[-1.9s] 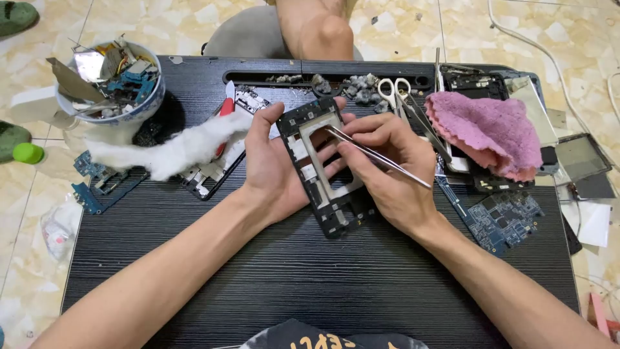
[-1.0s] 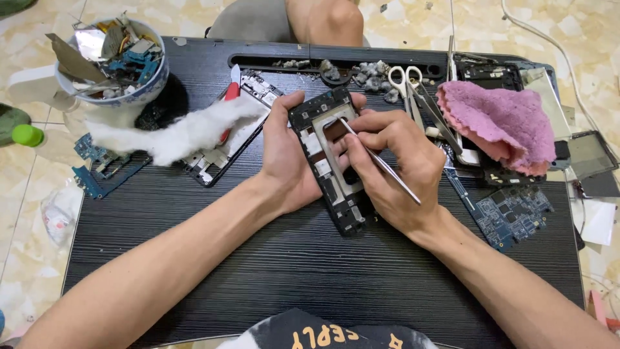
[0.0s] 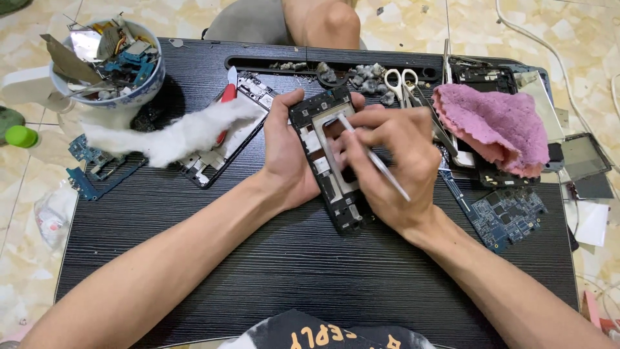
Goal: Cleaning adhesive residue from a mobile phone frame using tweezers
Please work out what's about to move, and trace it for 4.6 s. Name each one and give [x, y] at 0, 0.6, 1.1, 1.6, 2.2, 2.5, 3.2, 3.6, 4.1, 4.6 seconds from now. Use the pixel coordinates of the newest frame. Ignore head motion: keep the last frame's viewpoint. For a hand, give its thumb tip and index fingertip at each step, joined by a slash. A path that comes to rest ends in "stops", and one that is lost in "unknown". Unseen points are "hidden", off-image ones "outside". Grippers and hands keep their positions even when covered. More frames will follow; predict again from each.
silver metal tweezers: [375, 158] [362, 165] [366, 166] [371, 160] [356, 174] [363, 167] [366, 164] [358, 170] stops
right hand: [346, 136]/[357, 145] [335, 144]/[344, 153] [335, 143]/[346, 150] [342, 138]/[353, 146] [330, 151]/[340, 157] [334, 143]/[346, 153] [336, 140]/[349, 149] [330, 150]/[341, 153] stops

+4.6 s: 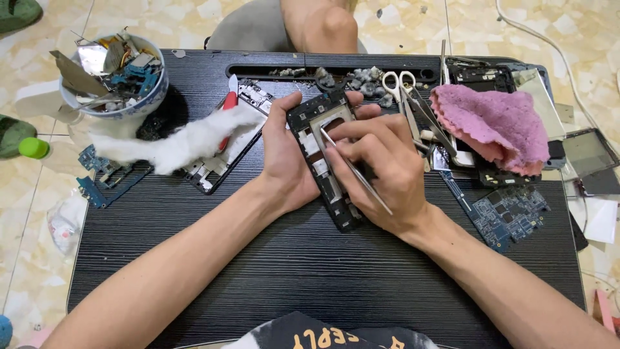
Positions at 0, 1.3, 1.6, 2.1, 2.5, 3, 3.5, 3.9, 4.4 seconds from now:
silver metal tweezers: [356, 172] [370, 157] [359, 168] stops
right hand: [330, 153]/[343, 157] [343, 138]/[354, 142] [330, 149]/[340, 158] [329, 148]/[338, 155] [330, 152]/[339, 156] stops

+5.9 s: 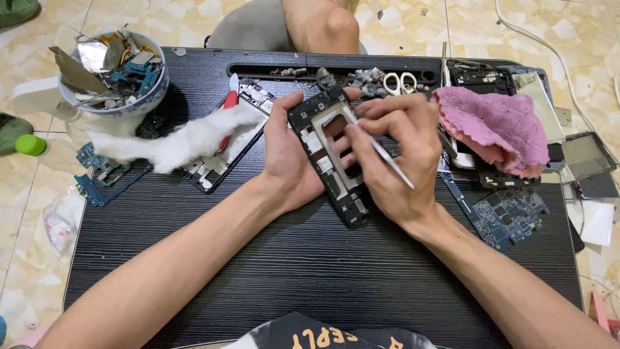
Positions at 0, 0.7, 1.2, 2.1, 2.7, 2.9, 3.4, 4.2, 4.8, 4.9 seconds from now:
black and silver phone frame: [335, 156] [335, 157] [336, 156] [331, 156] [315, 146] [324, 148] [320, 138] [333, 123] [333, 129] [333, 128]
silver metal tweezers: [381, 150] [381, 148] [380, 144] [368, 155] [346, 178] [349, 163] [378, 165] [359, 160] [360, 171] [361, 168]
left hand: [297, 94]/[356, 92] [297, 95]/[353, 94] [298, 91]/[356, 93] [284, 72]/[361, 90] [247, 64]/[324, 73] [262, 65]/[352, 84] [300, 83]/[339, 97] [310, 93]/[329, 104] [321, 93]/[354, 108] [320, 88]/[361, 108]
right hand: [353, 129]/[364, 136] [352, 128]/[362, 133] [354, 127]/[363, 128] [335, 143]/[338, 138] [311, 181]/[315, 151] [314, 169]/[322, 133] [345, 137]/[336, 121] [331, 150]/[349, 138] [331, 159]/[351, 165] [335, 155]/[351, 163]

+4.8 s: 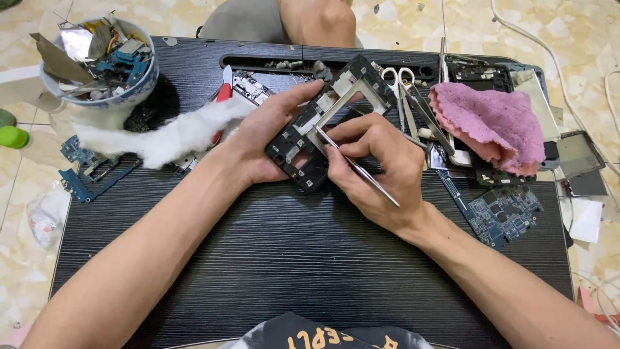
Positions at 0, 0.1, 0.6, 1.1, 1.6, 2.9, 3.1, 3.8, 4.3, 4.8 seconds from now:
silver metal tweezers: [357, 167] [359, 164] [359, 159] [362, 157] [358, 158] [357, 160] [360, 157] [363, 152] [361, 154] [357, 165]
right hand: [328, 154]/[349, 160] [333, 150]/[348, 158] [329, 147]/[340, 151] [331, 143]/[344, 150] [327, 146]/[340, 155] [327, 146]/[340, 156] [328, 143]/[341, 150] [331, 140]/[343, 148] [329, 143]/[342, 148] [327, 146]/[342, 156]

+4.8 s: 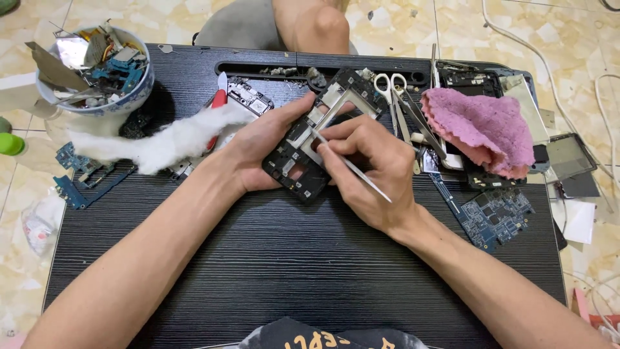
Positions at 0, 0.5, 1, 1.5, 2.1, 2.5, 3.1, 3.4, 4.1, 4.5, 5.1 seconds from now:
black and silver phone frame: [324, 136] [325, 136] [323, 133] [324, 137] [328, 141] [329, 162] [340, 139] [335, 139] [322, 138] [322, 143] [323, 144]
silver metal tweezers: [353, 167] [352, 169] [346, 168] [351, 168] [368, 169] [381, 151] [400, 145] [386, 150] [384, 147] [379, 145] [380, 141]
left hand: [311, 95]/[349, 109] [315, 95]/[351, 111] [306, 93]/[342, 107] [309, 97]/[348, 109] [315, 103]/[338, 119] [296, 84]/[354, 134] [307, 128]/[333, 121] [317, 126]/[322, 109] [307, 104]/[325, 106] [308, 103]/[327, 104] [312, 104]/[337, 101]
right hand: [323, 149]/[338, 158] [323, 155]/[334, 162] [316, 154]/[327, 162] [322, 154]/[331, 159] [335, 149]/[348, 147] [357, 131]/[368, 113] [379, 117]/[384, 100] [360, 126]/[378, 113] [346, 137]/[366, 124] [346, 132]/[356, 131] [348, 131]/[355, 130]

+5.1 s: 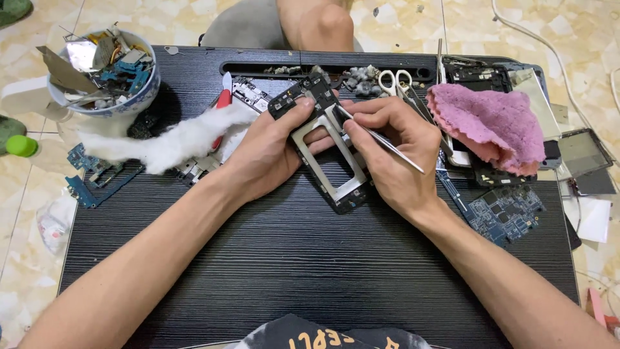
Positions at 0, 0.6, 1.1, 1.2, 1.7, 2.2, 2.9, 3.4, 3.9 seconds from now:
silver metal tweezers: [380, 139] [381, 143] [386, 145] [378, 150] [379, 151] [381, 149] [375, 151] stops
left hand: [311, 102]/[337, 99] [307, 102]/[336, 103] [306, 96]/[344, 105] [295, 96]/[337, 102] stops
right hand: [347, 129]/[354, 128] [344, 135]/[355, 138] [353, 134]/[360, 137] [344, 141]/[353, 145] [341, 140]/[354, 145] [344, 137]/[355, 143] [339, 139]/[352, 143] stops

